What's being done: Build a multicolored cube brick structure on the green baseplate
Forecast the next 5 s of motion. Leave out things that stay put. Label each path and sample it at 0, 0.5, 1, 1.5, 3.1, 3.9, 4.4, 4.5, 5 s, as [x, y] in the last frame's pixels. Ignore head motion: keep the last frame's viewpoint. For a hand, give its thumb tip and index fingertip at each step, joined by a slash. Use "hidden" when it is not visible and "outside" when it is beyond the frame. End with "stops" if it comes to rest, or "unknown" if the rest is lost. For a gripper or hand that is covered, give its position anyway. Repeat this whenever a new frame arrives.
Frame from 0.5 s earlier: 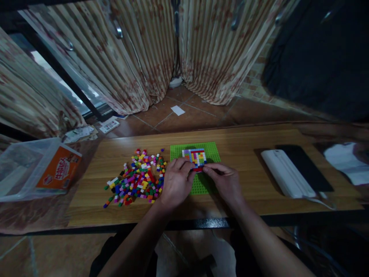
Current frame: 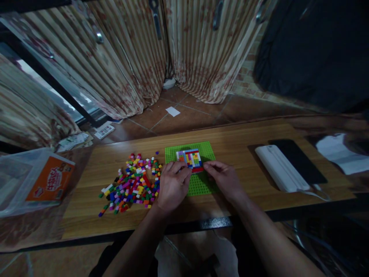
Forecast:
small blue brick: hidden hidden hidden hidden hidden hidden [154, 183] [156, 185] [169, 180]
left hand: [190, 172]/[192, 174] [189, 174]/[193, 175] [186, 171]/[187, 169] [78, 158]/[90, 162] [111, 202]/[117, 195] [120, 190]/[121, 186] [159, 190]/[159, 184] [161, 193]/[160, 185] [165, 191]/[165, 180]
right hand: [203, 165]/[203, 166] [201, 166]/[201, 170] [205, 159]/[206, 164] [151, 215]/[148, 220] [148, 205]/[144, 205] [151, 199]/[146, 204] [161, 188]/[155, 183] [162, 188]/[155, 182] [176, 180]/[172, 181]

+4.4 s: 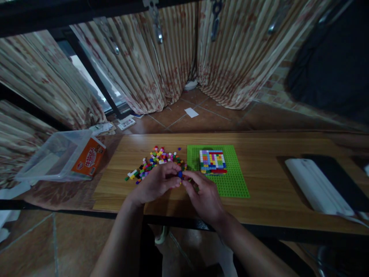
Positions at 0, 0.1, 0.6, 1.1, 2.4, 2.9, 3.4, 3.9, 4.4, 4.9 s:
small blue brick: [180, 175] [182, 177] [194, 174] [221, 166] [225, 165] hidden hidden hidden hidden hidden
left hand: [185, 182]/[183, 176] [187, 185]/[184, 177] [190, 184]/[189, 174] [188, 180]/[190, 178] [186, 181]/[189, 181] [185, 181]/[188, 181] [187, 181]/[189, 181] [160, 155]/[161, 156] [156, 154]/[157, 156] [160, 159]/[164, 161]
right hand: [186, 181]/[180, 175] [187, 181]/[180, 174] [202, 175]/[197, 176] [225, 168]/[222, 166] [226, 164]/[224, 163] [219, 162]/[224, 158] [217, 163]/[220, 160] [235, 156]/[233, 157] [182, 181]/[180, 176] [184, 181]/[181, 180]

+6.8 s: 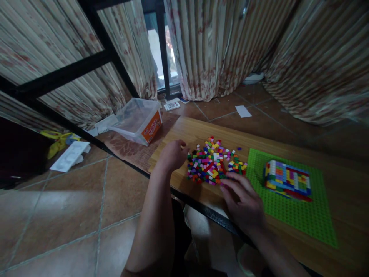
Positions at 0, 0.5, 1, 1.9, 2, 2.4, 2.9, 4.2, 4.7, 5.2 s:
small dark purple-blue brick: [239, 148] [239, 148] [239, 148] [239, 148] [239, 148] [239, 148] hidden [310, 189] stops
left hand: [187, 148]/[186, 148] [183, 145]/[181, 144] [180, 144]/[179, 145] [183, 145]/[181, 143] [187, 145]/[185, 145] [232, 168]/[236, 174] [218, 158]/[220, 165] [241, 162]/[244, 165] [239, 161]/[242, 164] [238, 162]/[241, 163]
right hand: [223, 187]/[219, 182] [195, 180]/[191, 176] [214, 177]/[209, 173] [206, 153]/[203, 155] [209, 154]/[205, 156] [238, 169]/[231, 168] [240, 147]/[232, 147] [315, 193]/[313, 190] [318, 195]/[314, 191] [315, 192]/[312, 192]

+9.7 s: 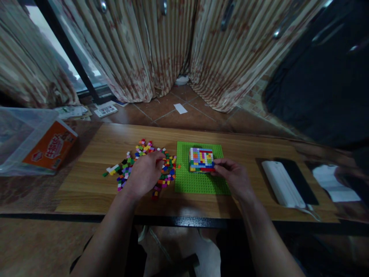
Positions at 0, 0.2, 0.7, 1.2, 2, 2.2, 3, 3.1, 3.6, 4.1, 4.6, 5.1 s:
left hand: [162, 162]/[168, 162] [162, 161]/[167, 161] [161, 162]/[166, 160] [159, 164]/[167, 163] [151, 157]/[157, 157] [154, 159]/[161, 161] [179, 170]/[183, 173] [180, 170]/[183, 174] [184, 170]/[187, 174] [176, 172]/[181, 175] [176, 176]/[179, 172] [174, 170]/[177, 170]
right hand: [213, 165]/[214, 163] [216, 163]/[217, 161] [195, 173]/[200, 154] [209, 169]/[206, 156] [176, 184]/[177, 166] [169, 186]/[169, 169] [184, 169]/[179, 169] [186, 170]/[180, 169] [191, 169]/[184, 168] [185, 174]/[179, 172] [182, 173]/[178, 170] [181, 172]/[175, 173]

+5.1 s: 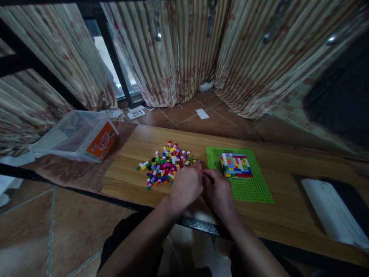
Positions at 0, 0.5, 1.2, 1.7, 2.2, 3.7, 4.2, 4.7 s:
white brick piece with yellow and green bricks: [144, 165] [144, 165] hidden hidden [200, 167] [208, 175] [244, 170] [231, 173]
left hand: [197, 173]/[199, 173] [190, 174]/[191, 176] [141, 170]/[145, 165] [149, 163]/[149, 160] [205, 169]/[203, 172] [211, 168]/[205, 174] [178, 163]/[179, 165] [197, 166]/[199, 167]
right hand: [204, 176]/[198, 176] [201, 179]/[198, 175] [198, 180]/[198, 178] [200, 178]/[198, 176] [203, 172]/[201, 168] [207, 175]/[207, 171] [243, 174]/[241, 170] [235, 174]/[232, 171]

